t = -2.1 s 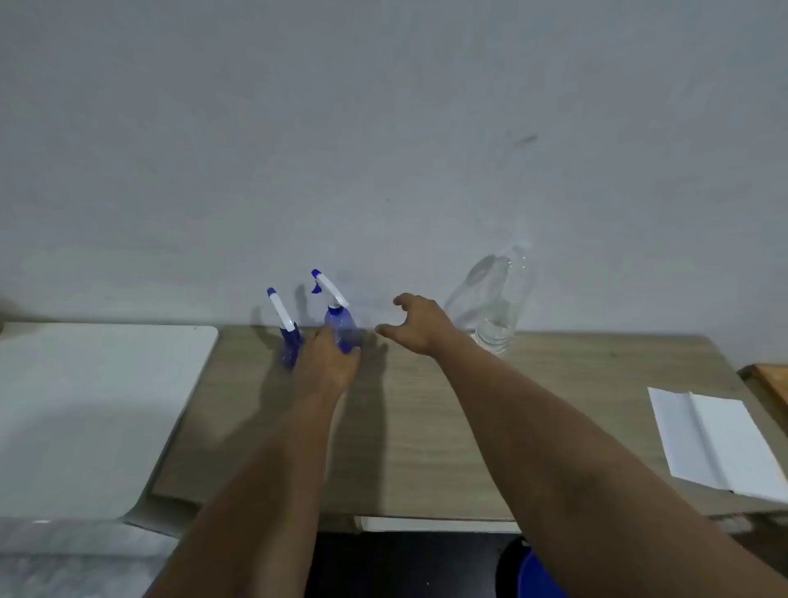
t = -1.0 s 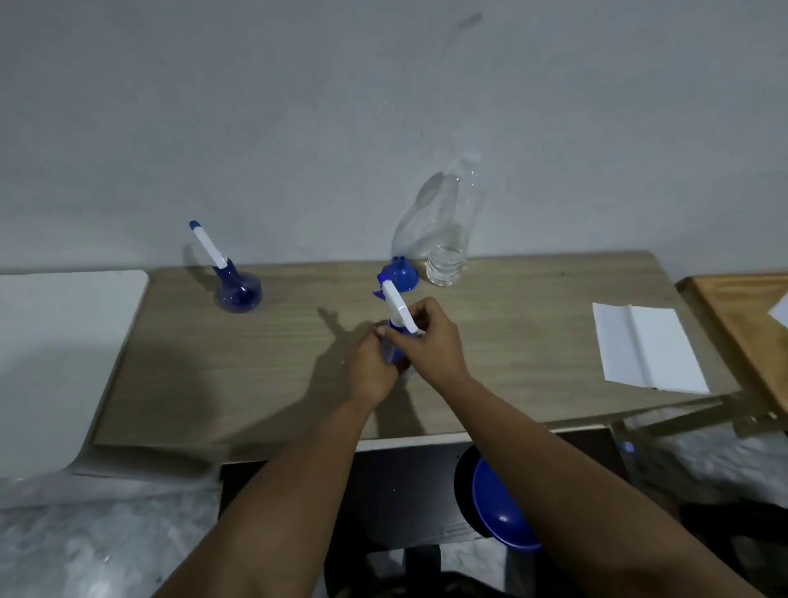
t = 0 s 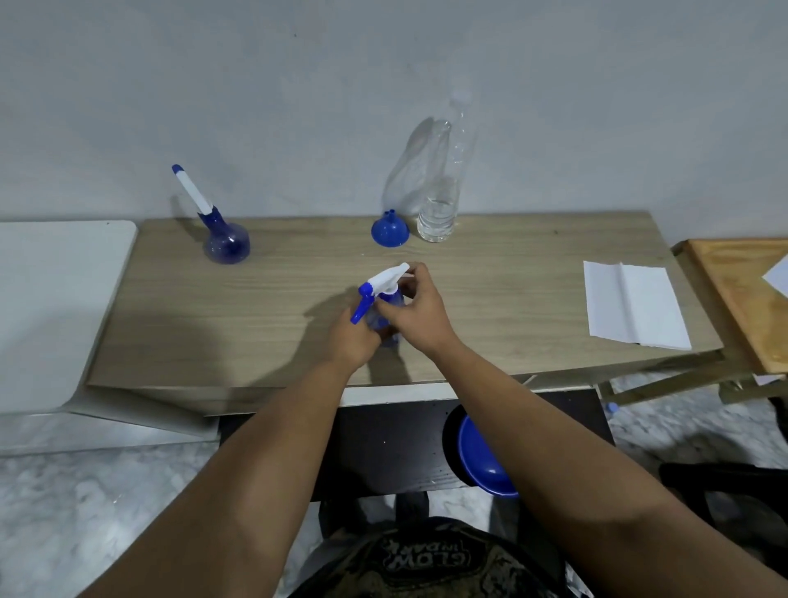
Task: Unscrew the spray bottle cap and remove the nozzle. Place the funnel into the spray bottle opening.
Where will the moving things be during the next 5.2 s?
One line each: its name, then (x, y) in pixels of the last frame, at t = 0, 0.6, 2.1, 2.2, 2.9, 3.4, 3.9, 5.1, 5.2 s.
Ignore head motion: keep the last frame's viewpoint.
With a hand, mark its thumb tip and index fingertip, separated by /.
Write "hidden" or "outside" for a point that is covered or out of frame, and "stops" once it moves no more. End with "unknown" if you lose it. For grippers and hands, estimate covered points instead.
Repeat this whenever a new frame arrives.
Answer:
tall translucent blue spray bottle: (387, 318) (385, 323) (381, 314) (377, 306) (355, 256) (358, 268) (374, 305) (383, 304) (383, 304)
white and blue spray nozzle with tube: (383, 284) (383, 285) (428, 336) stops
blue plastic funnel: (389, 229) (389, 229) (389, 229) (389, 229) (376, 241) (388, 224) (374, 242) (381, 269) (381, 269)
left hand: (380, 335)/(385, 316) (393, 332)/(390, 313) (390, 330)/(382, 303) (387, 325)/(376, 295) (368, 283)/(358, 253) (372, 295)/(358, 262) (382, 323)/(373, 297) (415, 168)/(398, 142) (434, 169)/(413, 138)
right hand: (377, 304)/(391, 283) (380, 303)/(389, 290) (441, 343)/(455, 328) (440, 315)/(451, 298) (382, 262)/(388, 231) (373, 232)/(399, 201) (366, 268)/(397, 233) (440, 108)/(466, 89) (444, 113)/(460, 104)

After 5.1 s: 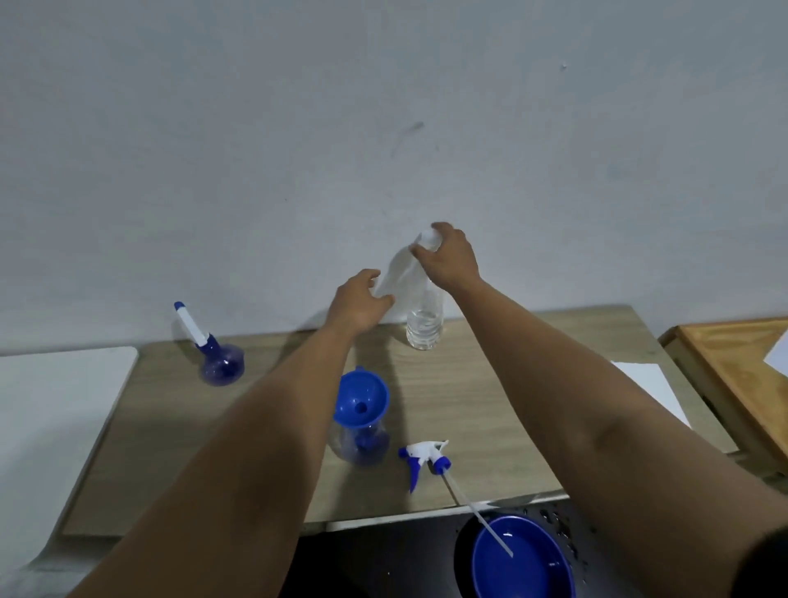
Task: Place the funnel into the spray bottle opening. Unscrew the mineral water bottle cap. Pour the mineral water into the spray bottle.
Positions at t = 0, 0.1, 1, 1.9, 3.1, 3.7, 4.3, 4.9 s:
tall translucent blue spray bottle: (359, 439) (359, 439) (359, 439) (359, 439) (359, 439) (359, 439) (359, 439) (363, 455)
clear mineral water bottle: (426, 293) (425, 296) (473, 384) (468, 378) (466, 373) (468, 371) (468, 374) (470, 409)
small white bottle cap: (430, 234) (430, 239) (502, 329) (497, 326) (537, 404) (517, 442) stops
left hand: (393, 297)/(377, 272) (411, 297)/(391, 268) (518, 386)/(475, 332) (512, 386)/(470, 335) (508, 389)/(463, 334) (517, 391)/(486, 346) (399, 361)/(360, 325) (381, 442)/(347, 391)
right hand: (413, 244)/(435, 225) (416, 247)/(431, 237) (479, 336)/(500, 321) (483, 341)/(487, 321) (525, 407)/(529, 403) (467, 404)/(490, 345) (452, 372)/(487, 336) (425, 423)/(429, 366)

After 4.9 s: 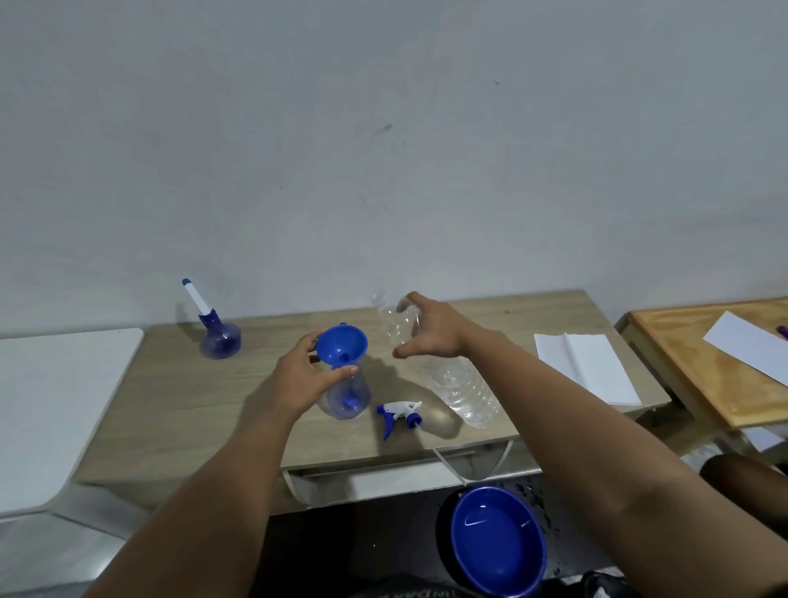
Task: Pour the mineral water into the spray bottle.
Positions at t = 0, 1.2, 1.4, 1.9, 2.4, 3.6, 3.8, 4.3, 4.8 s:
clear mineral water bottle: (438, 363) (432, 370) (432, 368) (431, 365) (431, 365) (431, 309) stops
left hand: (359, 371)/(332, 335) (356, 369)/(335, 336) (355, 368)/(335, 336) (355, 368)/(335, 337) (355, 368)/(334, 335) (360, 388)/(340, 359) (360, 391)/(344, 373) stops
right hand: (395, 356)/(400, 315) (392, 376)/(394, 340) (392, 372)/(396, 337) (390, 380)/(396, 342) (390, 382)/(396, 342) (409, 296)/(438, 260) (405, 297)/(437, 266) (401, 319)/(448, 283) (386, 349)/(386, 339)

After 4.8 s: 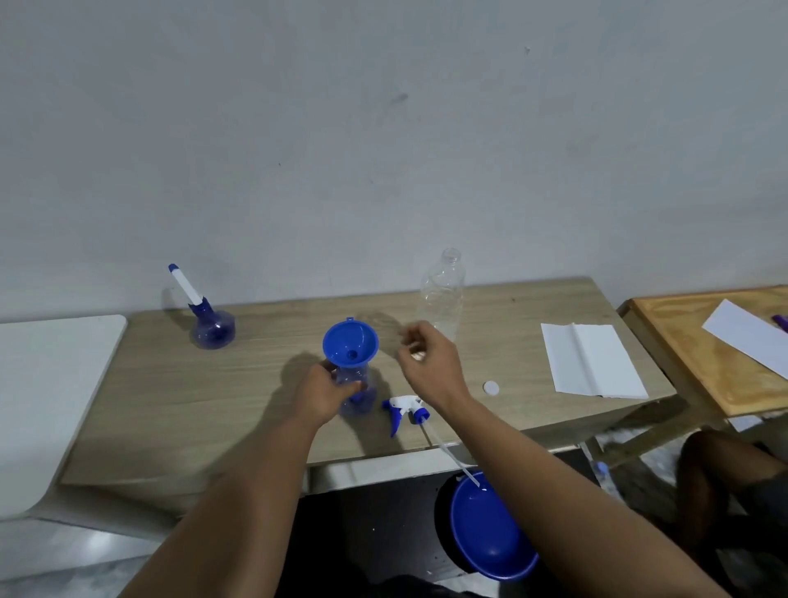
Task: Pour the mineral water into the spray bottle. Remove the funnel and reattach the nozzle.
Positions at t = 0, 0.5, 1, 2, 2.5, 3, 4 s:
tall translucent blue spray bottle: (355, 388) (354, 389) (350, 382) (339, 384) (331, 395) (332, 396) (330, 402)
white and blue spray nozzle with tube: (405, 407) (405, 407) (405, 407) (401, 406) (396, 373) (350, 278) (336, 359)
blue plastic funnel: (350, 344) (345, 348) (374, 322) (371, 341) stops
left hand: (366, 389)/(354, 374) (365, 384)/(352, 374) (356, 390)/(350, 362) (350, 393)/(342, 359) (339, 407)/(336, 371) (342, 406)/(338, 375) (329, 401)/(328, 386)
right hand: (398, 349)/(398, 338) (332, 366)/(353, 337) (356, 327)/(377, 301) (405, 378)/(404, 375) (401, 385)/(410, 388) (340, 300)/(348, 285) (323, 381)/(338, 367)

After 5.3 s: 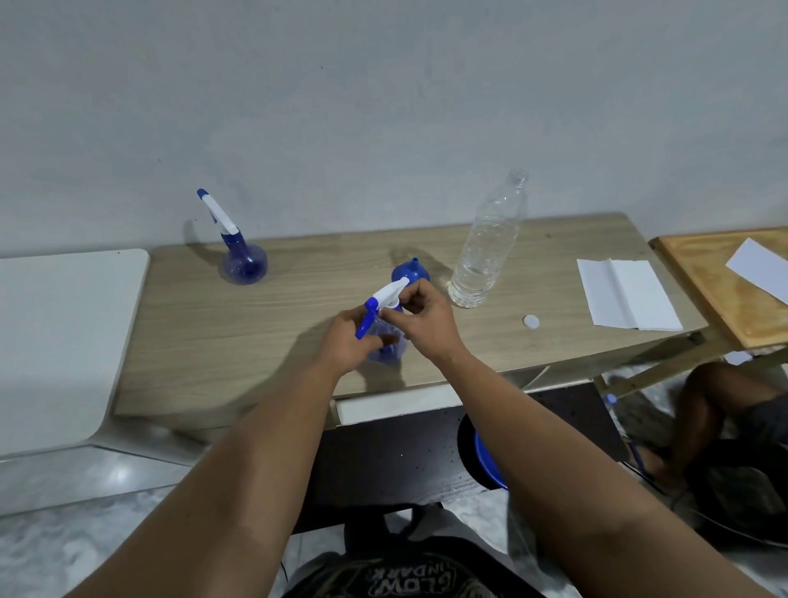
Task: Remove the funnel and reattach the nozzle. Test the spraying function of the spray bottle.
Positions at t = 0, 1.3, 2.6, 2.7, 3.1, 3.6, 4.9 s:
tall translucent blue spray bottle: (388, 339) (397, 350) (442, 428) (449, 439) (454, 447) (438, 434) (441, 428)
white and blue spray nozzle with tube: (385, 297) (392, 304) (419, 373) (418, 379) (412, 379) (407, 381) (402, 368)
left hand: (396, 337)/(387, 323) (420, 367)/(403, 343) (358, 407)/(330, 381) (356, 405)/(328, 380) (347, 399)/(317, 375) (338, 395)/(309, 371) (330, 384)/(302, 362)
right hand: (383, 316)/(400, 306) (387, 327)/(417, 319) (406, 386)/(410, 389) (406, 393)/(410, 397) (397, 400)/(411, 400) (389, 395)/(402, 394) (387, 387)/(401, 384)

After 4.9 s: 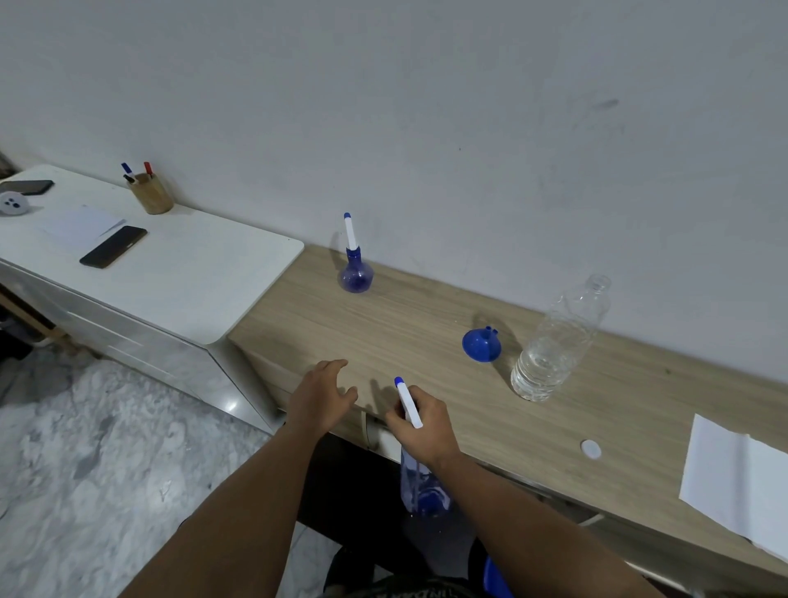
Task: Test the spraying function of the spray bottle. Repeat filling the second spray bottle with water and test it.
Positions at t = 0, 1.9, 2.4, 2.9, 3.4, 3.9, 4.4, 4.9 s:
tall translucent blue spray bottle: (424, 483) (403, 356) (397, 278) (398, 285) stops
white and blue spray nozzle with tube: (408, 403) (392, 280) (391, 228) (397, 237) stops
round blue spray bottle with white nozzle: (355, 261) (355, 261) (355, 261) (355, 261) (353, 258) (334, 269) (440, 345) (473, 385)
left hand: (353, 388)/(344, 361) (393, 367)/(389, 335) (399, 289)/(393, 270) (384, 301)/(377, 281) (340, 274)/(345, 266) (335, 285)/(335, 276) (441, 370)/(446, 351) (469, 400)/(473, 388)
right hand: (392, 415)/(404, 420) (380, 284)/(386, 306) (383, 253)/(390, 248) (394, 264)/(414, 254) (340, 258)/(358, 248) (331, 269)/(337, 262) (436, 348)/(443, 338) (477, 383)/(489, 376)

